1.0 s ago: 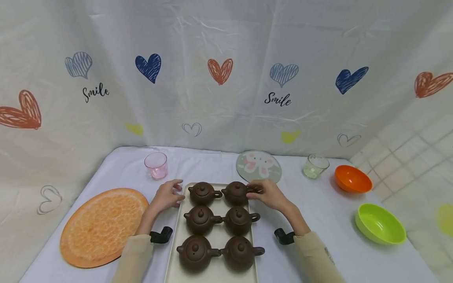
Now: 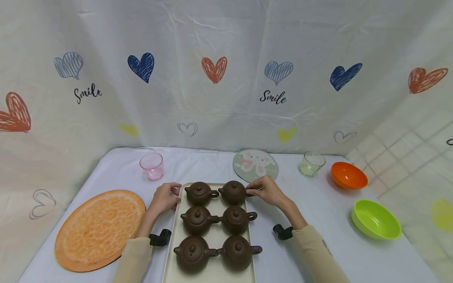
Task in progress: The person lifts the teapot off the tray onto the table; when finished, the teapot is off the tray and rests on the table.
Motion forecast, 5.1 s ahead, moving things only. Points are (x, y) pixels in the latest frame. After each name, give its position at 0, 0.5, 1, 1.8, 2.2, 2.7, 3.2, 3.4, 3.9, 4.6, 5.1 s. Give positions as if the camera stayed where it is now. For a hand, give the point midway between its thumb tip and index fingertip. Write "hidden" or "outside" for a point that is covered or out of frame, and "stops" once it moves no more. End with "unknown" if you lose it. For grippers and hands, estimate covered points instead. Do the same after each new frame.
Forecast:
small brown clay teapot: (234, 192) (240, 189) (265, 183) (301, 188) (303, 190) stops
right hand: (252, 192) (259, 188) (286, 183) (322, 188) (324, 191) (323, 192) (322, 192) (321, 186) (277, 175) (223, 189) (217, 197)

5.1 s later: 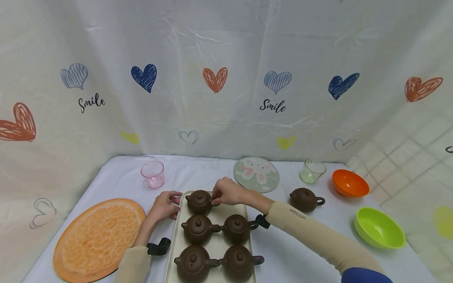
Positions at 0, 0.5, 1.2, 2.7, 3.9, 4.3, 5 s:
small brown clay teapot: (200, 201) (200, 202) (220, 199) (262, 201) stops
right hand: (218, 204) (218, 203) (239, 197) (282, 199) (270, 193) (260, 206) (254, 226)

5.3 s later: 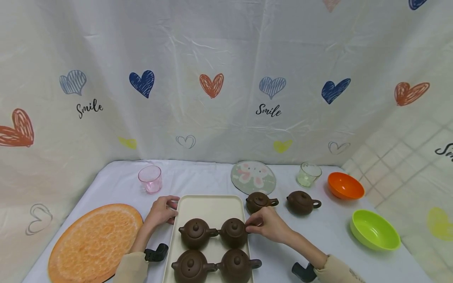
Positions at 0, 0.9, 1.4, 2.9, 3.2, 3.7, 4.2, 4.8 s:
round brown clay teapot: (234, 233) (234, 231) (255, 225) (308, 229) stops
right hand: (251, 229) (253, 229) (274, 222) (327, 229) (327, 229) (327, 230) (313, 213) (243, 218)

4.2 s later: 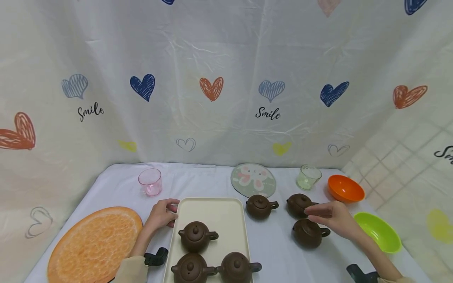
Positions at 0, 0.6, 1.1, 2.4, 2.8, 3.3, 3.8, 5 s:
round brown clay teapot: (195, 236) (195, 236) (195, 236) (195, 236) (206, 236) (245, 229) (260, 230) (261, 232)
right hand: (313, 215) (243, 220) (220, 232) (216, 236) (225, 233) (265, 228) (279, 229) (279, 226)

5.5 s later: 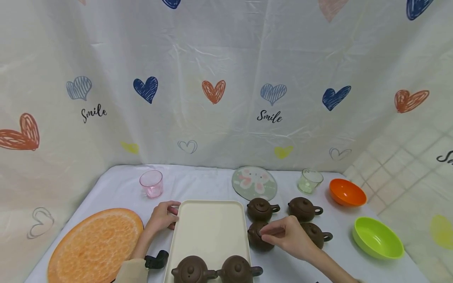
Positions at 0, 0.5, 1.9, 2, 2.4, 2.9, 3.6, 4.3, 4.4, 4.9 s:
large brown clay teapot: (236, 271) (236, 271) (238, 271) (241, 270) (265, 268) (304, 269) (326, 271) stops
right hand: (268, 237) (256, 271) (259, 273) (262, 272) (287, 266) (326, 267) (350, 272) (326, 250) (317, 247) (244, 247)

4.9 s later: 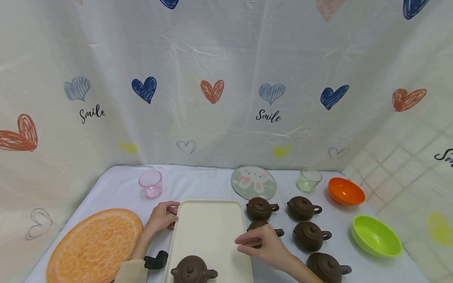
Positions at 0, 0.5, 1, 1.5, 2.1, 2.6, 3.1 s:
large brown clay teapot: (190, 272) (190, 272) (191, 272) (190, 272) (215, 263) (258, 271) (270, 270)
right hand: (243, 246) (211, 265) (209, 270) (212, 275) (236, 263) (282, 273) (293, 274)

